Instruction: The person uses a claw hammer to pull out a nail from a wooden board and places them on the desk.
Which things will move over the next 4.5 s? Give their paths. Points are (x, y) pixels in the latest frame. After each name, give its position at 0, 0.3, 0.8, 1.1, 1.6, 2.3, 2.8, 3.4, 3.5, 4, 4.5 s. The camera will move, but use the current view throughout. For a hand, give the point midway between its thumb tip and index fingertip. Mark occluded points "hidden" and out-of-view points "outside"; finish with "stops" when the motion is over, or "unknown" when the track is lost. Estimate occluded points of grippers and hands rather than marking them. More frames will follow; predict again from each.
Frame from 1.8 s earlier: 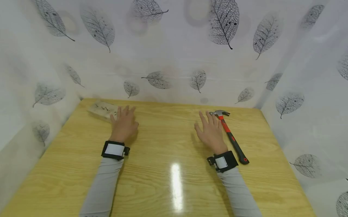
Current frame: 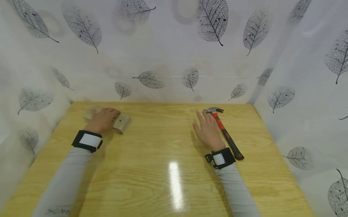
wooden board: (108, 119) (121, 122) (142, 128) (155, 132) (166, 137) (170, 139) (170, 140) stops
left hand: (116, 116) (127, 122) (145, 130) (157, 134) (168, 140) (171, 143) (171, 144) (170, 146) (170, 146) (170, 147) (162, 131)

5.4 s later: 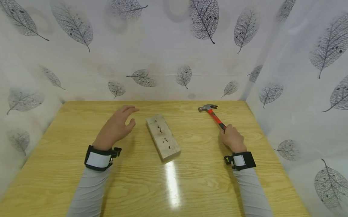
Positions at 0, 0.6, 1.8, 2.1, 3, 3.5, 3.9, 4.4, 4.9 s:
red and black claw hammer: (221, 124) (222, 124) (168, 127) (162, 129) (161, 127) (166, 116) (170, 123) (176, 126) (172, 125)
left hand: (136, 114) (135, 115) (166, 126) (163, 132) (156, 135) (161, 130) (169, 134) (159, 121) (147, 126)
right hand: (225, 132) (226, 132) (179, 132) (173, 134) (181, 114) (186, 102) (178, 108) (182, 110) (173, 105)

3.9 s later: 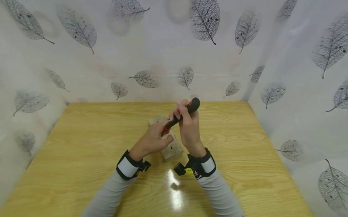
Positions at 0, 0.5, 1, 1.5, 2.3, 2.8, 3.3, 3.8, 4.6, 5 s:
red and black claw hammer: (172, 123) (178, 126) (174, 125) (162, 114) (162, 111) (168, 114) (174, 119) (177, 121) (183, 121) (181, 121)
small metal nail: (162, 130) (162, 130) (162, 130) hidden hidden hidden hidden hidden (164, 123) (162, 122)
left hand: (171, 134) (161, 121) (149, 126) (149, 128) (150, 129) (150, 128) (151, 128) (150, 129) (150, 128) (155, 121)
right hand: (180, 108) (184, 110) (174, 105) (152, 92) (151, 87) (163, 96) (176, 100) (183, 107) (192, 108) (191, 108)

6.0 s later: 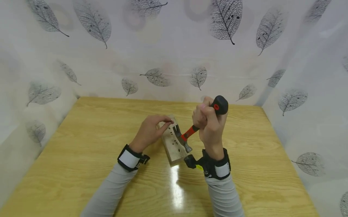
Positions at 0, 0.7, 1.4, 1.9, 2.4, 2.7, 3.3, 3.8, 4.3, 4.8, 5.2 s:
red and black claw hammer: (196, 127) (194, 127) (194, 127) (192, 126) (188, 125) (182, 123) (175, 114) (168, 108) (169, 107) stops
small metal nail: (171, 123) (127, 117) (116, 129) stops
left hand: (171, 123) (128, 119) (114, 132) (117, 126) (158, 123) (159, 126) stops
right hand: (205, 111) (204, 112) (200, 112) (197, 110) (192, 110) (183, 110) (167, 95) (157, 87) (160, 85) (156, 84) (157, 82)

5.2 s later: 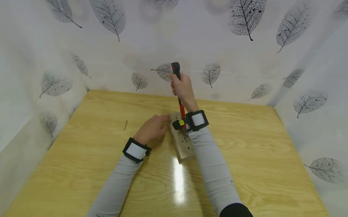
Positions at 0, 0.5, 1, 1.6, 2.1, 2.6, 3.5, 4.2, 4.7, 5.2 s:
red and black claw hammer: (181, 102) (181, 101) (187, 105) (194, 113) (198, 116) (200, 119) (206, 121) stops
small metal nail: hidden hidden hidden hidden hidden hidden (183, 122) (181, 122) (179, 119) (155, 110)
left hand: (169, 123) (169, 123) (170, 123) (170, 123) (170, 123) (170, 123) (181, 125) (179, 125) (177, 120) (154, 112)
right hand: (170, 78) (171, 76) (181, 82) (194, 95) (200, 97) (206, 99) (213, 104) stops

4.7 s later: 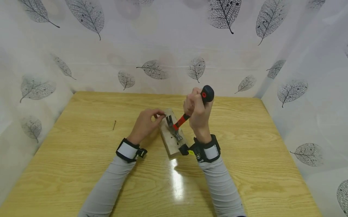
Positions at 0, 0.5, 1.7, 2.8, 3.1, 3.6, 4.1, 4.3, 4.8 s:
red and black claw hammer: (186, 116) (185, 115) (178, 105) (164, 97) (164, 96) (162, 93) (162, 90) (162, 93) (170, 103)
small metal nail: (164, 116) (140, 108) (120, 125) stops
left hand: (164, 116) (141, 110) (118, 127) (156, 120) stops
right hand: (194, 99) (193, 98) (177, 83) (154, 76) (153, 75) (152, 71) (152, 69) (154, 70) (164, 84)

